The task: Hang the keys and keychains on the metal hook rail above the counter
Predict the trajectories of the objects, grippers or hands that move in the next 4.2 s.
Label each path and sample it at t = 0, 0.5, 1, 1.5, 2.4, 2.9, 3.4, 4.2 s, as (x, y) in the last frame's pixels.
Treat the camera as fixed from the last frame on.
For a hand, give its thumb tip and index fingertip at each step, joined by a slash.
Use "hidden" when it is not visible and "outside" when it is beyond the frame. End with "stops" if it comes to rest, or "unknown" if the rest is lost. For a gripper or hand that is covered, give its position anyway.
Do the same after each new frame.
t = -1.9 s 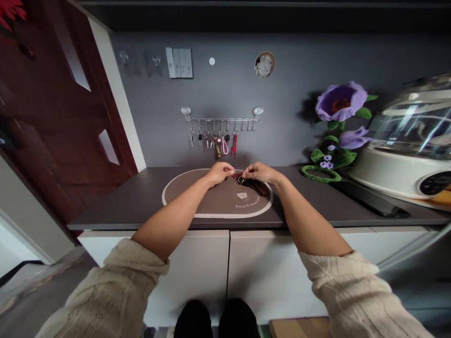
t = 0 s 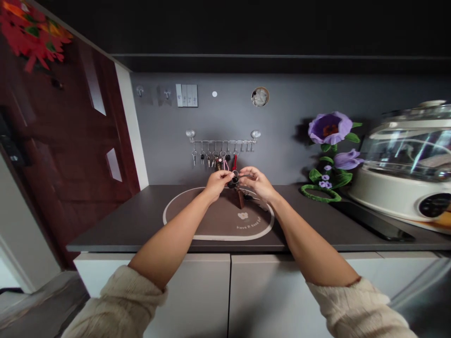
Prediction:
keychain with brown leather strap: (238, 190) (238, 191) (243, 187) (247, 167) (244, 163) stops
left hand: (235, 174)/(234, 175) (236, 176)/(236, 177) (235, 175)/(235, 175) (232, 175)/(232, 176) (230, 175)/(230, 176) (231, 175)/(231, 176) (230, 175)/(230, 176) (236, 187)/(236, 187)
right hand: (242, 180)/(242, 173) (240, 180)/(239, 178) (245, 171)/(243, 170) (247, 150)/(247, 152) (246, 149)/(246, 150) (245, 153)/(245, 154) (247, 158)/(247, 157) (250, 194)/(247, 192)

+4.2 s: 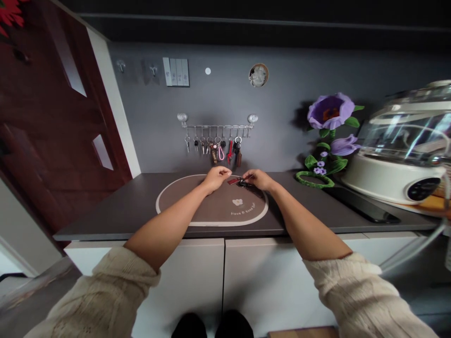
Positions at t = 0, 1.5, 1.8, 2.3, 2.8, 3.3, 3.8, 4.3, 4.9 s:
bunch of keys with black head: (242, 183) (237, 177) (235, 175) (239, 173) (246, 155) (247, 145) (244, 148) stops
right hand: (245, 181)/(243, 179) (240, 168)/(240, 171) (239, 170)/(239, 171) (242, 164)/(243, 166) (250, 149)/(250, 150) (249, 137)/(248, 137) (247, 141)/(247, 141) (247, 142)/(247, 143) (249, 149)/(248, 150)

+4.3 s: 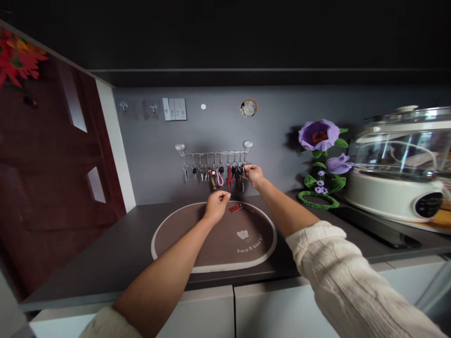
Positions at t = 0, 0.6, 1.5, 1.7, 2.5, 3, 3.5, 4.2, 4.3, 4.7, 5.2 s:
key with small red tag: (235, 207) (235, 207) (235, 207) (235, 206) (234, 204) (239, 202) (236, 200) (242, 192) (245, 189) (251, 174) (249, 168)
left hand: (230, 194)/(232, 196) (228, 194)/(229, 195) (231, 203)/(232, 203) (232, 205)/(233, 204) (232, 200)/(233, 199) (236, 198)/(236, 199) (234, 193)/(233, 194) (231, 194)/(232, 195) stops
right hand: (244, 167)/(244, 168) (246, 173)/(246, 174) (242, 207)/(240, 205) (242, 207)/(241, 205) (238, 200)/(239, 201) (238, 194)/(238, 196) (238, 194)/(237, 194) (244, 186)/(243, 187) (246, 182)/(246, 185) (252, 169)/(253, 168) (248, 161)/(249, 161)

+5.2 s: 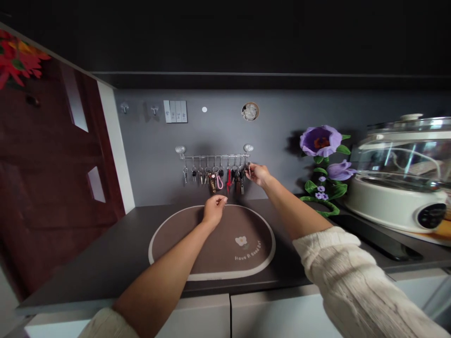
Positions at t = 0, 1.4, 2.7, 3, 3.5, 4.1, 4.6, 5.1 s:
bunch of keys with black head: (242, 177) (242, 177) (241, 173) (236, 173) (242, 169) (246, 147) (246, 212) (248, 218)
keychain with red strap: (229, 178) (229, 178) (229, 178) (227, 179) (233, 183) (236, 158) (235, 220) (235, 219)
keychain with brown and gold strap: (213, 184) (213, 184) (213, 184) (213, 184) (213, 180) (213, 156) (203, 233) (190, 236)
bunch of silver keys: (203, 177) (203, 177) (203, 177) (203, 176) (206, 172) (204, 150) (190, 221) (181, 223)
left hand: (227, 198)/(227, 200) (211, 206)/(192, 177) (200, 171)/(188, 168) (209, 171)/(197, 168) (206, 166)/(196, 166) (202, 150)/(202, 143) (199, 215)/(198, 211) (192, 209)/(183, 212)
right hand: (249, 165)/(249, 165) (238, 188)/(246, 170) (232, 173)/(249, 167) (224, 172)/(245, 167) (233, 168)/(246, 166) (238, 149)/(246, 147) (239, 220)/(246, 215) (214, 179)/(226, 173)

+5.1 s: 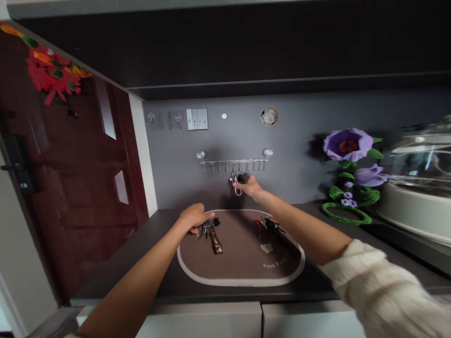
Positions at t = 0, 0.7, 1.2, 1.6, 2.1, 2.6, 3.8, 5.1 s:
keychain with pink loop: (237, 186) (238, 169) (237, 224) (235, 230) stops
left hand: (215, 214)/(206, 217) (208, 209)/(204, 213) (207, 208)/(205, 211) (195, 189)/(192, 206) (188, 193)/(189, 213) (202, 201)/(202, 207) (208, 212)/(208, 213) (203, 199)/(205, 200)
right hand: (235, 184)/(245, 179) (237, 163)/(237, 166) (226, 215)/(233, 219) (225, 187)/(230, 201) (241, 188)/(241, 207) (214, 198)/(215, 201) (210, 214)/(212, 215) (210, 197)/(212, 199)

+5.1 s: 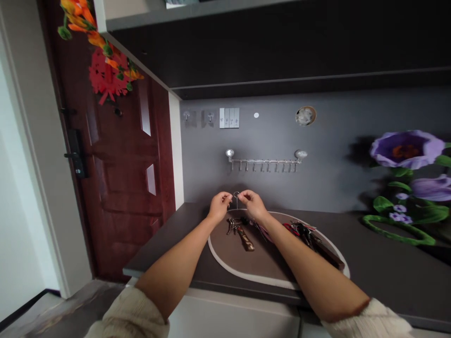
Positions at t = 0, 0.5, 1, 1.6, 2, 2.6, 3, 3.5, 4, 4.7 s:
silver key on ring: (237, 200) (234, 177) stops
small black-headed key: (245, 221) (245, 221) (245, 221) (245, 221) (245, 221) (244, 221) (241, 215) (241, 211) (240, 206) (241, 198)
left hand: (232, 197)/(232, 198) (228, 198)/(230, 202) (227, 197)/(228, 200) (226, 198)/(228, 200) (231, 202)/(232, 202) (238, 213)/(239, 212) (238, 212)/(240, 212) (241, 207)/(240, 208) (239, 201)/(238, 202) (237, 198)/(237, 200)
right hand: (239, 195)/(240, 197) (235, 173)/(235, 174) (233, 172)/(233, 173) (234, 176)/(233, 178) (237, 194)/(237, 195) (243, 220)/(249, 223) (242, 215)/(244, 216) (241, 205)/(242, 207) (241, 202)/(243, 202) (243, 192)/(244, 194)

